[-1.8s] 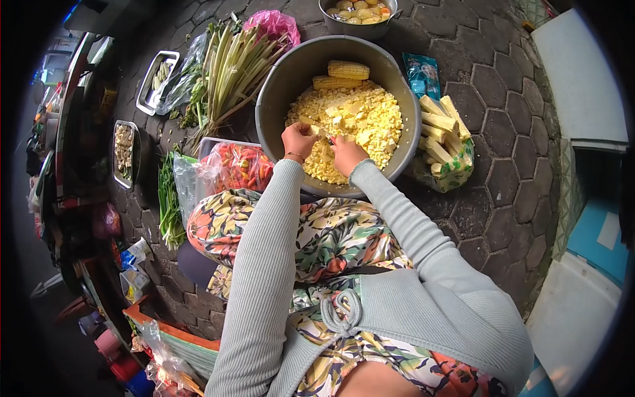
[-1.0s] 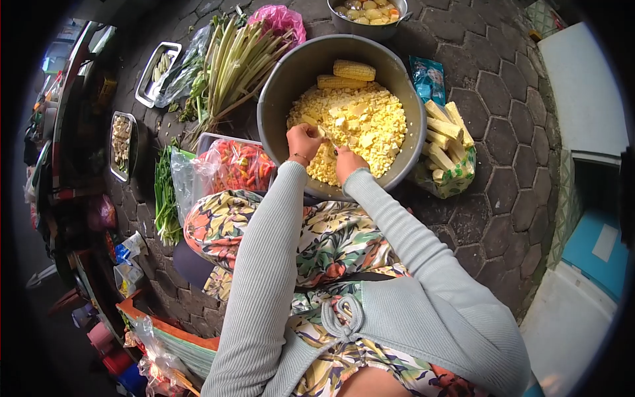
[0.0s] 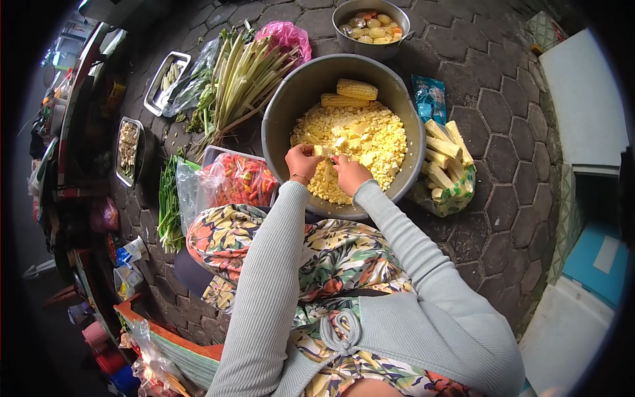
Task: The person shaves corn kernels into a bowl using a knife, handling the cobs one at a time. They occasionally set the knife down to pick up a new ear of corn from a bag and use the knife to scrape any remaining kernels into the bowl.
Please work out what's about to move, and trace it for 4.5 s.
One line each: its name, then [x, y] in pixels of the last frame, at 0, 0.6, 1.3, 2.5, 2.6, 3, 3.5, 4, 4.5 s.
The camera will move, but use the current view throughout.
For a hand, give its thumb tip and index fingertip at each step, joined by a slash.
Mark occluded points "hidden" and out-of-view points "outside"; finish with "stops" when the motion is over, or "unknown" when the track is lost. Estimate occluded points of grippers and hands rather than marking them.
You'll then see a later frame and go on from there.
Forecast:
red-handled knife: [332, 159] [334, 156] [341, 158] [340, 157] [341, 155] [338, 156] [339, 159] [341, 170] hidden
right hand: [337, 167]/[343, 164] [341, 165]/[347, 163] [349, 167]/[356, 165] [347, 170]/[354, 168] [345, 165]/[352, 163] [343, 163]/[350, 160] [345, 166]/[350, 164] [346, 177]/[352, 176] [342, 163]/[347, 163]

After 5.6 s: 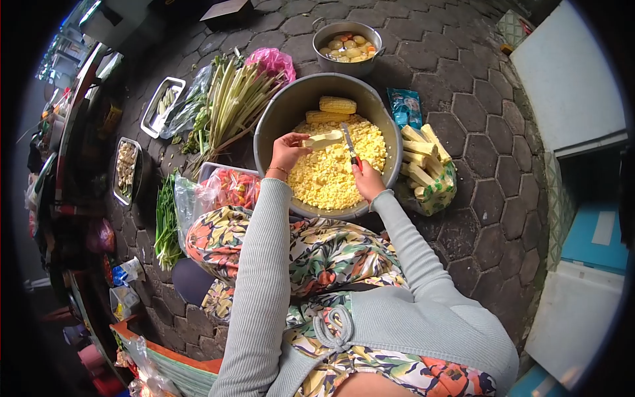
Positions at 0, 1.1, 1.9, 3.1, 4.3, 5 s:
red-handled knife: [351, 148] [452, 172] [393, 180] [320, 156] [317, 165] [327, 172]
mostly shaved pale corn cob: [321, 140] [420, 143] [424, 157] stops
thick yellow ear of corn: [337, 105] [337, 105] [337, 107] [303, 150] [304, 155] [305, 156]
left hand: [311, 150]/[308, 137] [418, 148]/[411, 136] [321, 111]/[327, 98] [306, 155]/[300, 147] [308, 158]/[302, 150] [303, 155]/[292, 147]
right hand: [353, 165]/[356, 169] [435, 181]/[444, 180] [381, 183]/[390, 181] [324, 164]/[332, 163] [323, 170]/[325, 168] [334, 183]/[337, 183]

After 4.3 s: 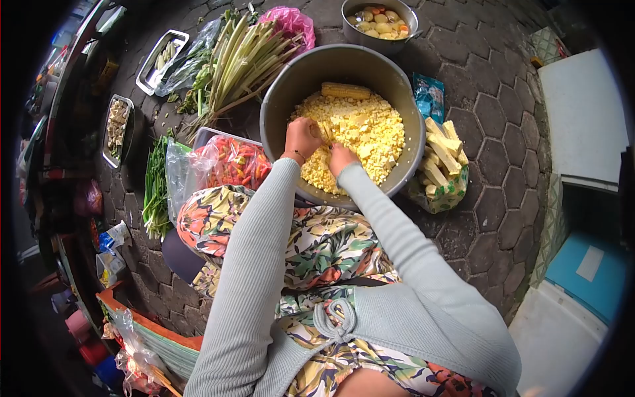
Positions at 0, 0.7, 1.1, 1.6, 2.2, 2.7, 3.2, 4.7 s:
red-handled knife: [328, 144] [337, 152] [336, 146] [332, 145] [331, 148] [337, 150] [323, 142] [345, 150]
left hand: [321, 137]/[316, 127] [316, 132]/[304, 121] [316, 136]/[312, 122] [321, 136]/[314, 128] [320, 139]/[315, 129] [315, 139]/[311, 127] stops
right hand: [335, 151]/[337, 149] [344, 165]/[347, 165] [337, 154]/[345, 154] [335, 153]/[343, 154] [336, 155]/[339, 152] [338, 160]/[344, 161] [328, 148]/[333, 150] [350, 166]/[353, 167]

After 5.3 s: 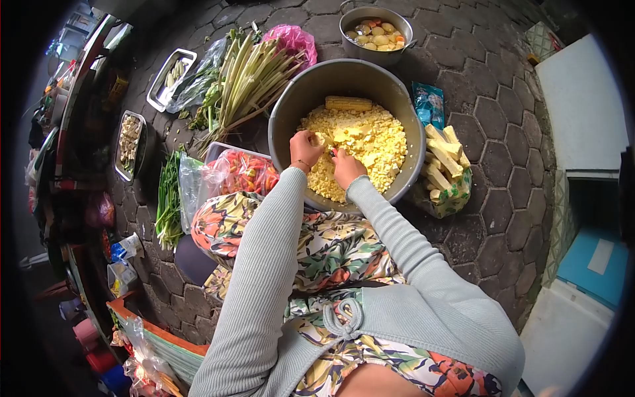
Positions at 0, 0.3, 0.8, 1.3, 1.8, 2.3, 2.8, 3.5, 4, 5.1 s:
red-handled knife: [332, 152] [330, 145] [336, 152] [337, 152] [327, 149] [334, 157] [344, 165] [330, 157] stops
right hand: [334, 159]/[342, 158] [333, 152]/[339, 152] [342, 162]/[344, 162] [339, 161]/[347, 160] [334, 158]/[339, 158] [338, 164]/[340, 164] [348, 177]/[352, 177] [335, 163]/[341, 162] [339, 162]/[342, 162] [336, 166]/[341, 166]

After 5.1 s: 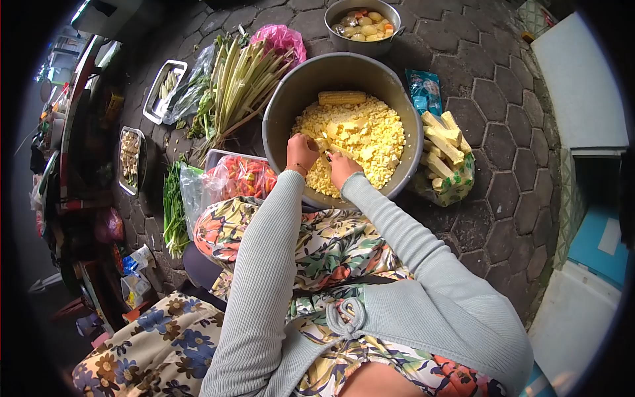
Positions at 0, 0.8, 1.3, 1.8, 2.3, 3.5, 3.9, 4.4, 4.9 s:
red-handled knife: [327, 154] [327, 153] [328, 154] [330, 154] [325, 155] hidden [347, 164] [342, 158] [348, 144]
left hand: [314, 148]/[312, 145] [316, 149]/[312, 144] [316, 152]/[310, 146] [318, 152]/[306, 142] [318, 153]/[311, 145] [320, 147]/[307, 135] [319, 147]/[315, 131] [316, 146]/[305, 133] [314, 145]/[309, 131]
right hand: [333, 163]/[338, 162] [332, 164]/[338, 162] [333, 163]/[338, 158] [333, 161]/[340, 160] [333, 161]/[338, 160] [353, 173]/[354, 171] [349, 171]/[354, 171] [349, 171]/[355, 170] [354, 158]/[357, 157]

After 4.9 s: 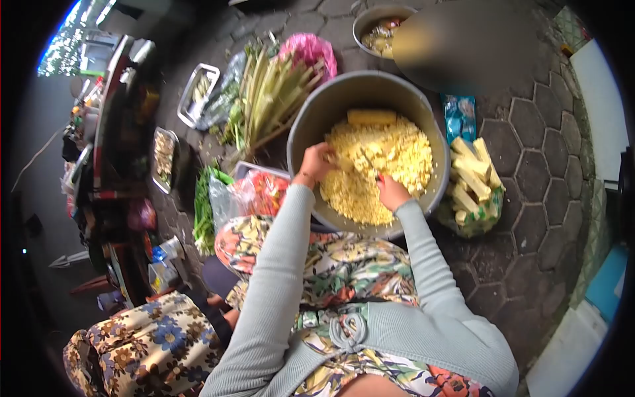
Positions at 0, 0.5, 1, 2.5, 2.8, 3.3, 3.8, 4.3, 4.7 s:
red-handled knife: [373, 169] [351, 177] [357, 184] [349, 176] [350, 173] [349, 175] [349, 176] [351, 172] [372, 189]
right hand: [378, 184]/[382, 183] [353, 185]/[361, 184] [362, 189]/[366, 187] [356, 185]/[361, 182] [359, 183]/[362, 182] [361, 189]/[365, 186] [354, 183]/[361, 180] [356, 180]/[363, 177] [372, 194]/[379, 192]

